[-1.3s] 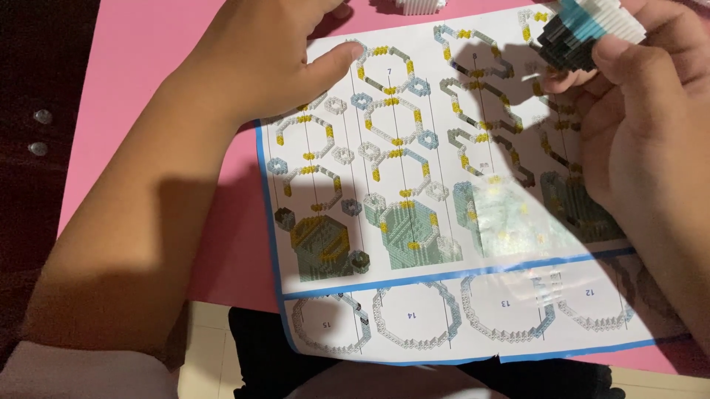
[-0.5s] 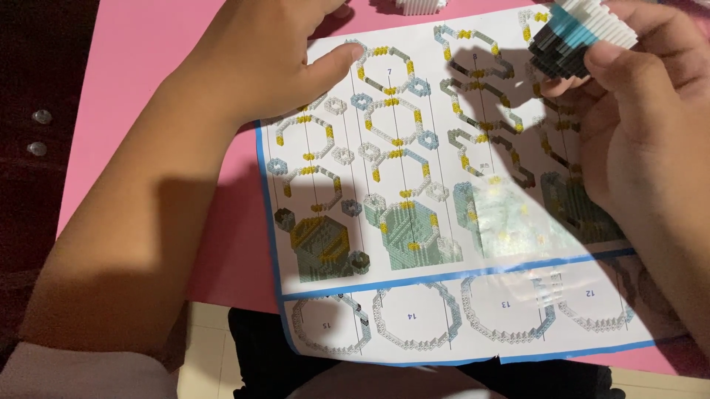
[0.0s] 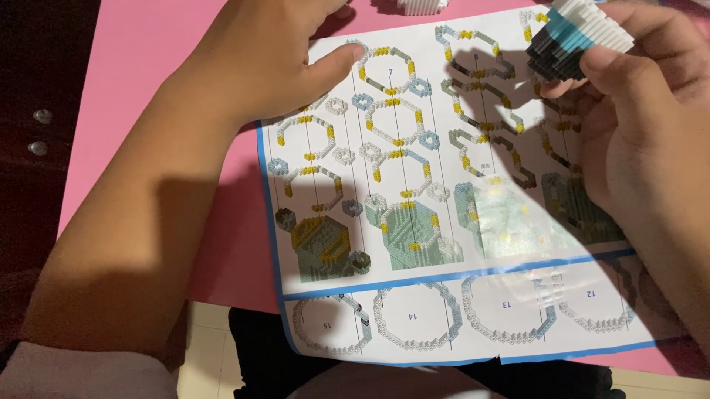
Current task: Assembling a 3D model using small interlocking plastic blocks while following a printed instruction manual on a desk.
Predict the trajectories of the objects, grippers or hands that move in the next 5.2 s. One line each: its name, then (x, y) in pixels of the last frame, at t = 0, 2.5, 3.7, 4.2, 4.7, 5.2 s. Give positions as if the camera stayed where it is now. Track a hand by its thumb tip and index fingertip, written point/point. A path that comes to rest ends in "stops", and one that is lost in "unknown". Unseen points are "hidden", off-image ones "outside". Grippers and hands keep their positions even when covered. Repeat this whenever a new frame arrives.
white, blue and black block assembly: (577, 40) (542, 60) (543, 65) stops
white, blue and black block assembly: hidden hidden outside outside outside (557, 137)
left hand: (351, 56)/(347, 18) outside outside outside outside (507, 156)/(539, 83)
right hand: (597, 50)/(596, 25) (548, 79)/(570, 24) unknown

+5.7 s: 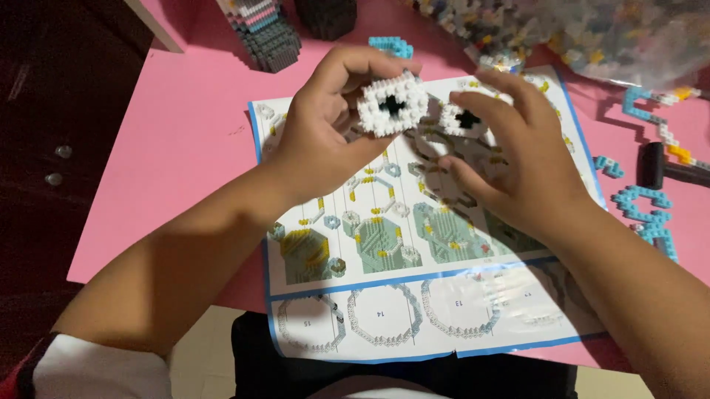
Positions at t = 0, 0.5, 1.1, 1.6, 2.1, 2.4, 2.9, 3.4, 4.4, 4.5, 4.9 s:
white, blue and black block assembly: (466, 119) (464, 122) (461, 130) (460, 132) (488, 115) (493, 110) (493, 110) (493, 110) (471, 148) stops
white, blue and black block assembly: (392, 106) (386, 111) (404, 133) (404, 134) (409, 119) (416, 129) (431, 169) (427, 164) (411, 142) stops
left hand: (401, 135)/(395, 81) (390, 136)/(395, 92) (391, 159)/(408, 115) (393, 159)/(409, 115) (412, 147)/(410, 111) (415, 145)/(419, 104) (429, 195)/(441, 116) (421, 190)/(421, 155) (409, 172)/(415, 131) (411, 173)/(415, 133) (415, 174)/(419, 137)
right hand: (446, 161)/(458, 97) (461, 145)/(495, 74) (460, 154)/(488, 85) (461, 154)/(484, 90) (489, 136)/(492, 92) (484, 133)/(504, 85) (446, 188)/(441, 166) (439, 192)/(442, 152) (469, 174)/(471, 129) stops

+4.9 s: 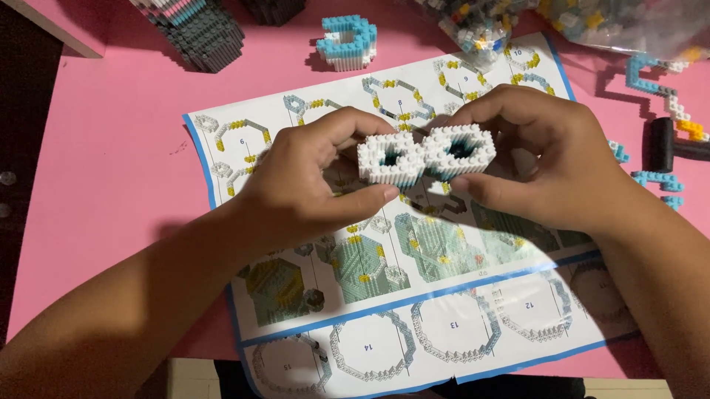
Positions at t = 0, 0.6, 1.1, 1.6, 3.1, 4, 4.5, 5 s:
white, blue and black block assembly: (458, 151) (464, 160) (446, 156) (446, 163) (465, 125) stops
white, blue and black block assembly: (390, 160) (391, 170) (384, 159) (385, 163) (407, 196) (404, 212) (402, 207) (407, 190)
left hand: (393, 195)/(396, 143) (385, 201)/(395, 142) (387, 186)/(387, 133) (386, 194)/(386, 138) (420, 229)/(421, 221) (434, 247)/(405, 244) (429, 241)/(390, 246) (414, 227)/(420, 195)
right hand: (454, 182)/(453, 127) (455, 188)/(459, 127) (446, 185)/(439, 134) (442, 196)/(437, 139) (432, 217)/(426, 196) (428, 224)/(415, 198) (425, 218)/(412, 199) (489, 130)/(469, 138)

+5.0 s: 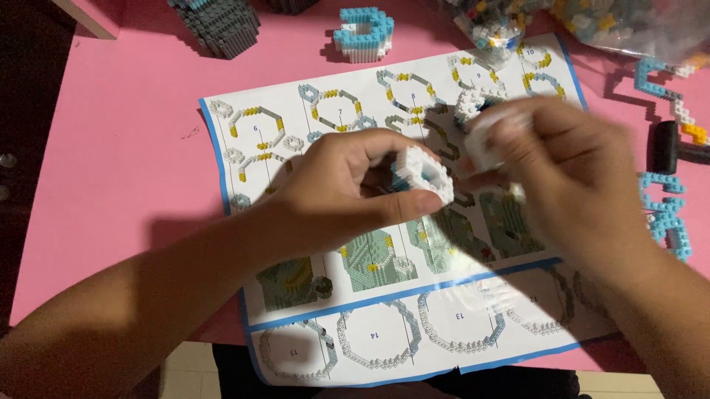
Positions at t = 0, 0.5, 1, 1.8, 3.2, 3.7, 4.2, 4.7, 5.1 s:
white, blue and black block assembly: (475, 106) (475, 106) (475, 148) (476, 155) (475, 156) (486, 159) (492, 136) (477, 160) (480, 164)
white, blue and black block assembly: (420, 177) (394, 139) (398, 151) (402, 155) (401, 156) (401, 150) (402, 151) (402, 155) (406, 163)
flat white block ring: (495, 135) (543, 102) stops
left hand: (428, 212)/(431, 184) (397, 163)/(401, 117) (401, 178)/(410, 122) (406, 183)/(415, 126) (406, 184)/(415, 127) (406, 177)/(413, 120) (408, 178)/(412, 118) (409, 182)/(414, 122) (413, 191)/(419, 129)
right hand: (502, 122)/(481, 130) (532, 141)/(516, 65) (460, 173)/(472, 117) (453, 182)/(467, 124) (451, 180)/(466, 122) (459, 183)/(490, 129) (487, 171)/(482, 90) (457, 186)/(466, 127) (448, 198)/(469, 131)

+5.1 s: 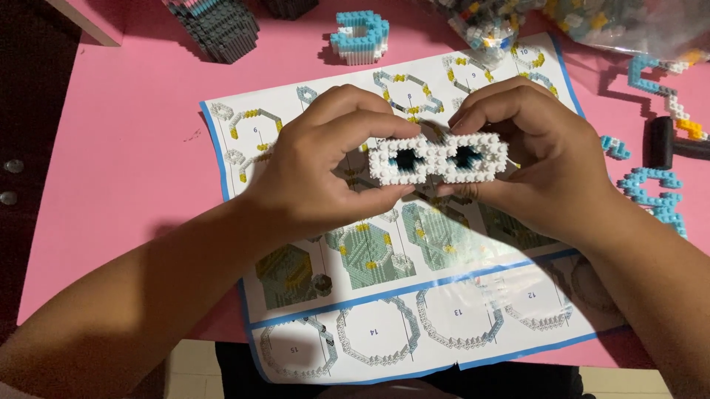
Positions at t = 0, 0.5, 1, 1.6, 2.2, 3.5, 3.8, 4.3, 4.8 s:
white, blue and black block assembly: (472, 158) (472, 161) (468, 158) (468, 155) (479, 161) (468, 165) (470, 167) (457, 167) (461, 159)
white, blue and black block assembly: (402, 161) (403, 164) (400, 163) (405, 165) (411, 166) (408, 172) (408, 172) (396, 169) (363, 166)
left hand: (409, 188)/(414, 127) (409, 191)/(416, 130) (411, 192)/(415, 131) (405, 159)/(415, 126) (400, 177)/(410, 121) (405, 160)/(418, 141) (406, 161)/(417, 139) (407, 173)/(419, 135) (372, 153)/(375, 148)
right hand: (444, 196)/(463, 128) (443, 196)/(462, 131) (442, 198)/(456, 130) (479, 160)/(444, 136) (516, 183)/(454, 147) (524, 91)/(437, 150) (513, 102)/(439, 142) (478, 156)/(439, 149) (481, 131)/(441, 144)

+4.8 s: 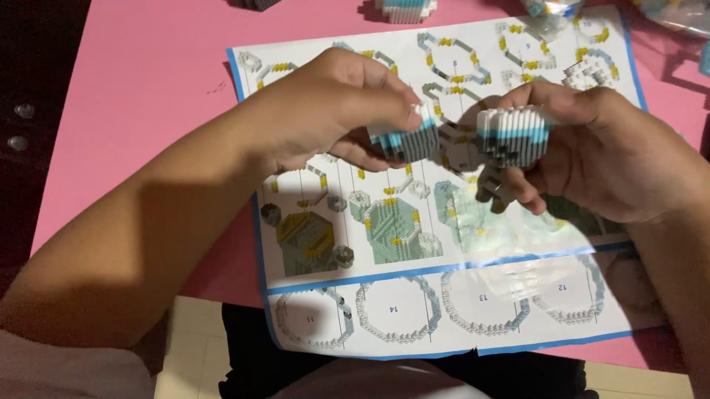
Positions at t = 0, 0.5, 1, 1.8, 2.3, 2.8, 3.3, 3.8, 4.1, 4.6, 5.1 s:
white, blue and black block assembly: (511, 136) (504, 133) (502, 135) (501, 134) (509, 121) (504, 108) (501, 115) (513, 116) (514, 118) (496, 123) (486, 130)
white, blue and black block assembly: (404, 134) (340, 70) (323, 90) (382, 111) (420, 93) (432, 93) (425, 97) (415, 92) (415, 95) (414, 114) (415, 115)
left hand: (419, 119)/(418, 117) (324, 9)/(380, 60) (314, 39)/(340, 78) (379, 116)/(414, 77) (415, 114)/(427, 47) (424, 128)/(436, 52) (413, 121)/(435, 58) (415, 137)/(429, 75) (416, 143)/(425, 78) (406, 155)/(427, 93) (404, 160)/(435, 94)
right hand: (540, 106)/(489, 117) (532, 93)/(472, 114) (532, 96)/(481, 116) (535, 94)/(487, 111) (548, 87)/(492, 111) (522, 119)/(505, 85) (516, 137)/(499, 93) (525, 126)/(504, 91) (527, 128)/(516, 96) (513, 139)/(499, 100) (502, 170)/(496, 104)

